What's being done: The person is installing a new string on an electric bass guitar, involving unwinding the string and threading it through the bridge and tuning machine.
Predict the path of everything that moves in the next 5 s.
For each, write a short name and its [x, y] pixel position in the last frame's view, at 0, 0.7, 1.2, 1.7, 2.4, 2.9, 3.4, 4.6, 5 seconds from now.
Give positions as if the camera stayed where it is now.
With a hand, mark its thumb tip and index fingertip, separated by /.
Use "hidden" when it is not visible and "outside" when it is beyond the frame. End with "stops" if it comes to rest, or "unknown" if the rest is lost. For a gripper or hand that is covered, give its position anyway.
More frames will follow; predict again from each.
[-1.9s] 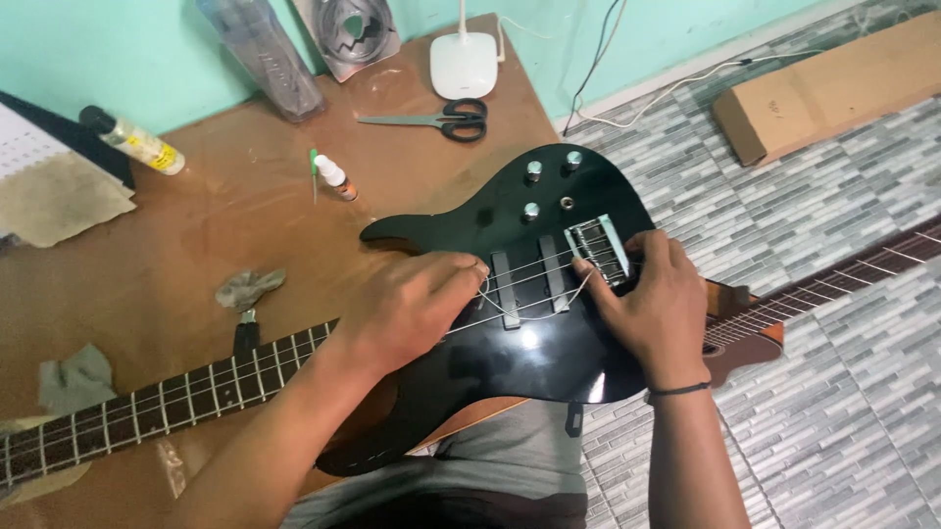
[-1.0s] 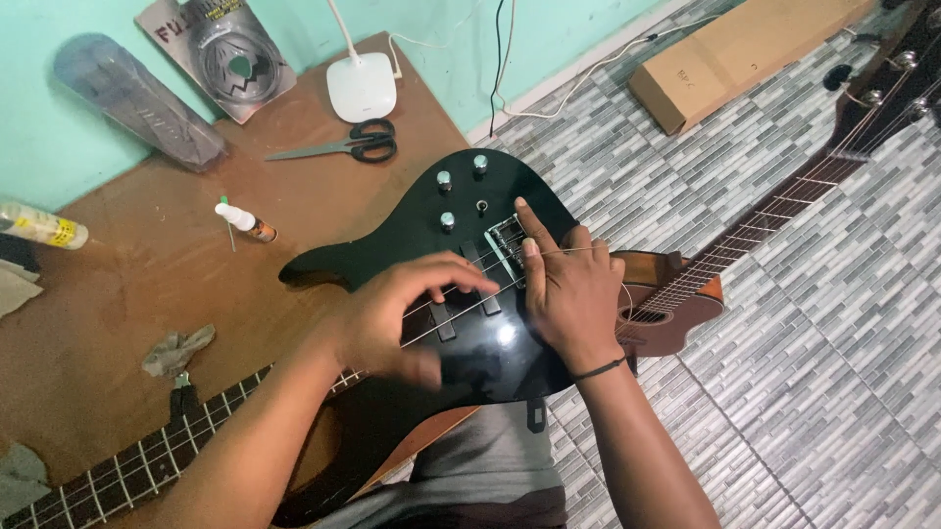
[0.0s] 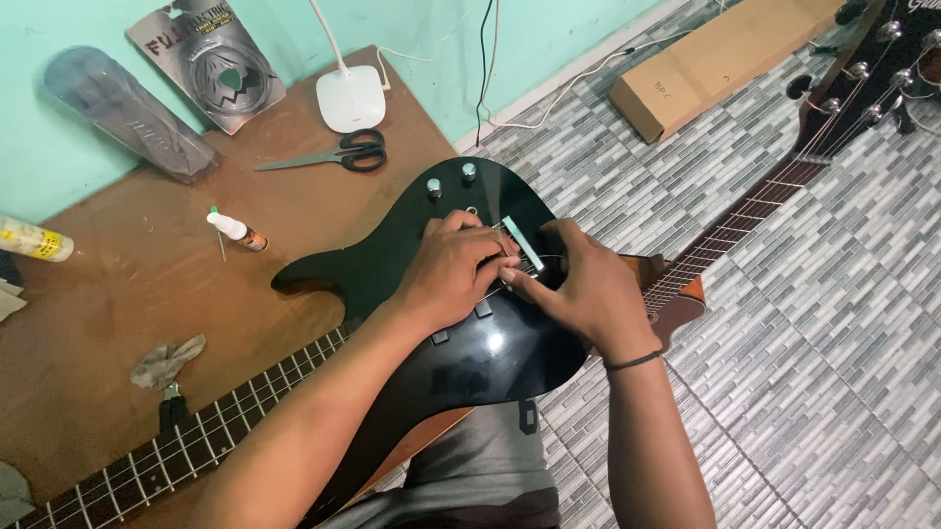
silver bass string: [522, 260] [610, 303] [463, 295] [442, 349] [447, 364] [465, 325] [480, 323] [485, 316] [445, 333]
left hand: [511, 258]/[504, 266] [479, 243]/[484, 270] [513, 266]/[509, 249] [489, 268]/[464, 279] [512, 303]/[521, 277] [504, 266]/[485, 285] [549, 283]/[528, 289] [538, 284]/[526, 281] [511, 303]/[490, 311]
right hand: [507, 276]/[543, 232] [496, 256]/[531, 227] [511, 268]/[537, 213] [497, 285]/[537, 224] [507, 278]/[530, 229] [629, 279]/[625, 266] [611, 293]/[613, 286] [627, 303]/[631, 295] [650, 263]/[646, 255]

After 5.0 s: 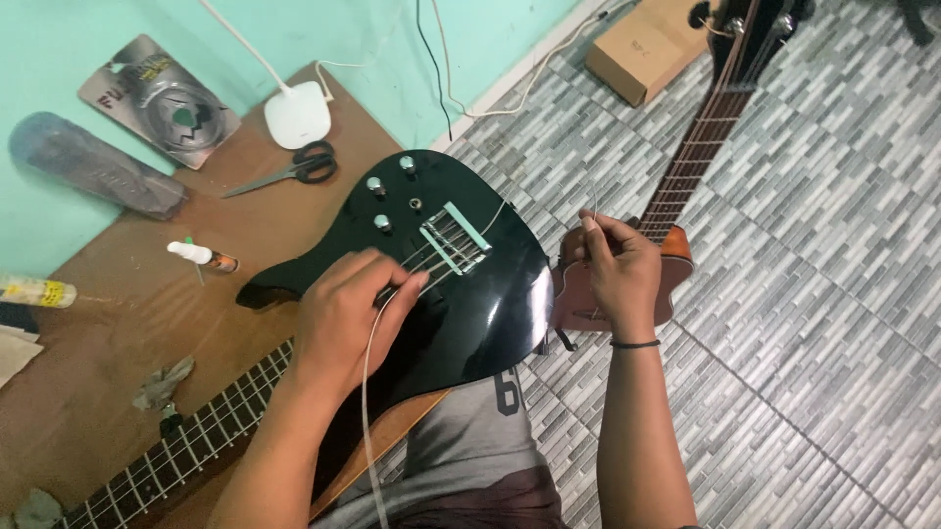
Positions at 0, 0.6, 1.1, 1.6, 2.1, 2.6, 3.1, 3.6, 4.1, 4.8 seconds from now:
silver bass string: [376, 320] [302, 410] [237, 480] [55, 526] outside outside outside outside outside outside
left hand: [420, 281]/[405, 292] [89, 502]/[149, 489] outside outside outside outside outside outside outside outside
right hand: [590, 223]/[586, 215] [478, 219]/[494, 223] [458, 232]/[467, 236] [266, 403]/[299, 393] outside outside outside outside outside outside

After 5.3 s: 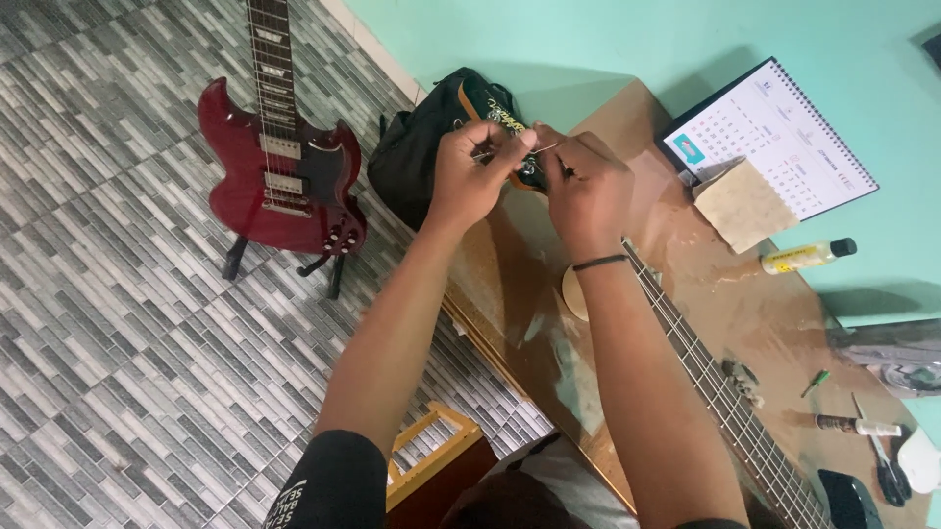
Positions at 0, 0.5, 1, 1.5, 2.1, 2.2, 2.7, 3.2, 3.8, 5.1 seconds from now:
silver bass string: [541, 148] [529, 141] [539, 125] [553, 120] [556, 124] [557, 127] [554, 131] [563, 129] [566, 163] [576, 198]
left hand: [531, 141]/[522, 161] [519, 134]/[515, 161] [531, 125]/[527, 135] [552, 114]/[543, 121] [549, 113]/[543, 118] [548, 113]/[541, 118] [543, 122]/[540, 120] [550, 129]/[554, 122] [515, 119]/[500, 133] [544, 122]/[539, 116]
right hand: [545, 139]/[536, 132] [538, 141]/[532, 133] [548, 130]/[542, 132] [568, 131]/[557, 125] [569, 132]/[561, 121] [570, 131]/[561, 121] [576, 131]/[566, 120] [574, 132]/[559, 128] [547, 115]/[546, 120] [552, 109]/[551, 125]

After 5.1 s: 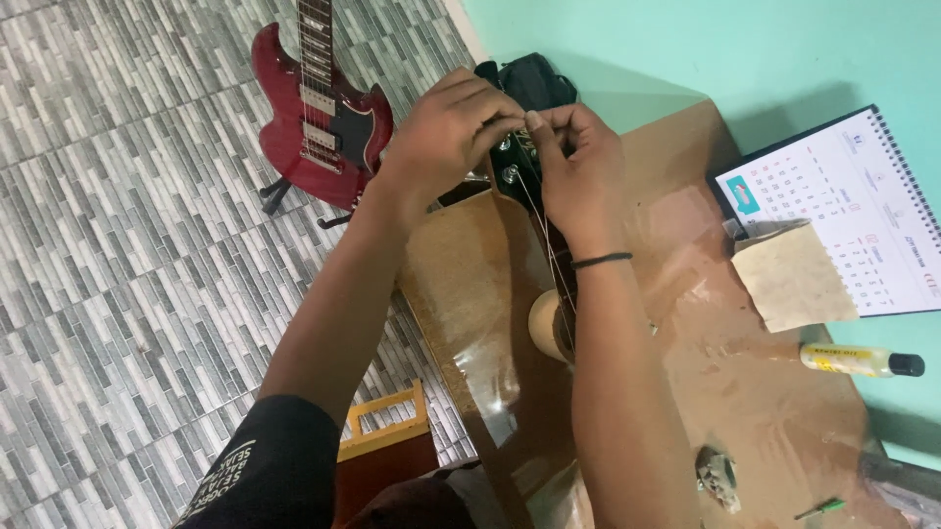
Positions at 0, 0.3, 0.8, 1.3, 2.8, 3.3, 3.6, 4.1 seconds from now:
silver bass string: [544, 220] [548, 226] [536, 204] [538, 234] [528, 220] [526, 229] [518, 230] [537, 217]
left hand: [523, 127]/[519, 119] [521, 124]/[507, 108] [457, 116]/[456, 128] [456, 121]/[468, 146] [484, 126]/[489, 118] [465, 123]/[473, 139] [464, 126]/[467, 159] [467, 131]/[471, 164]
right hand: [535, 114]/[534, 132] [531, 126]/[525, 137] [522, 116]/[524, 128] [520, 126]/[527, 140] [529, 121]/[534, 132] [516, 122]/[525, 137] [514, 132]/[526, 142] [520, 133]/[530, 141]

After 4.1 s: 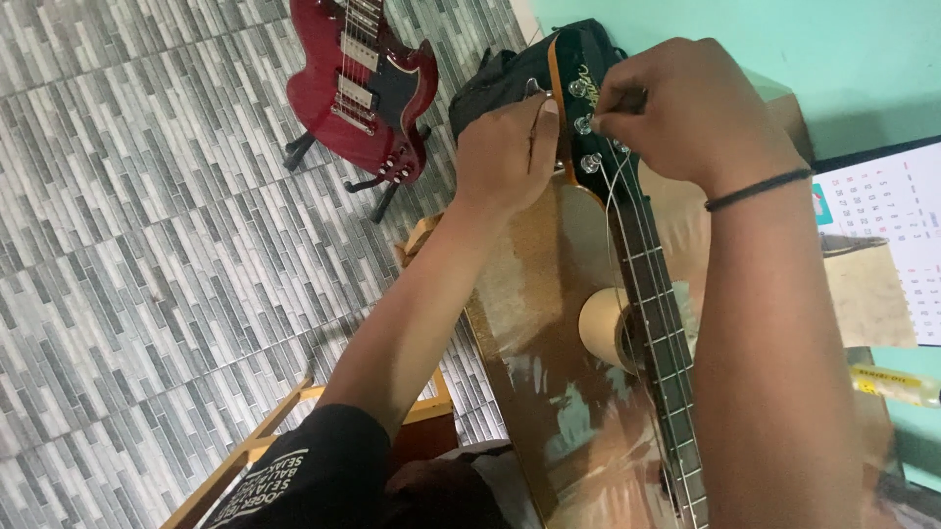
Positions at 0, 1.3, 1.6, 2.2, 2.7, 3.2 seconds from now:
silver bass string: [609, 213] [633, 209] [633, 211] [632, 208] [636, 210] [632, 204]
right hand: [604, 118]/[614, 128] [610, 105]/[625, 134] [602, 109]/[613, 136] [607, 101]/[611, 131] [599, 99]/[608, 132] [599, 97]/[604, 132]

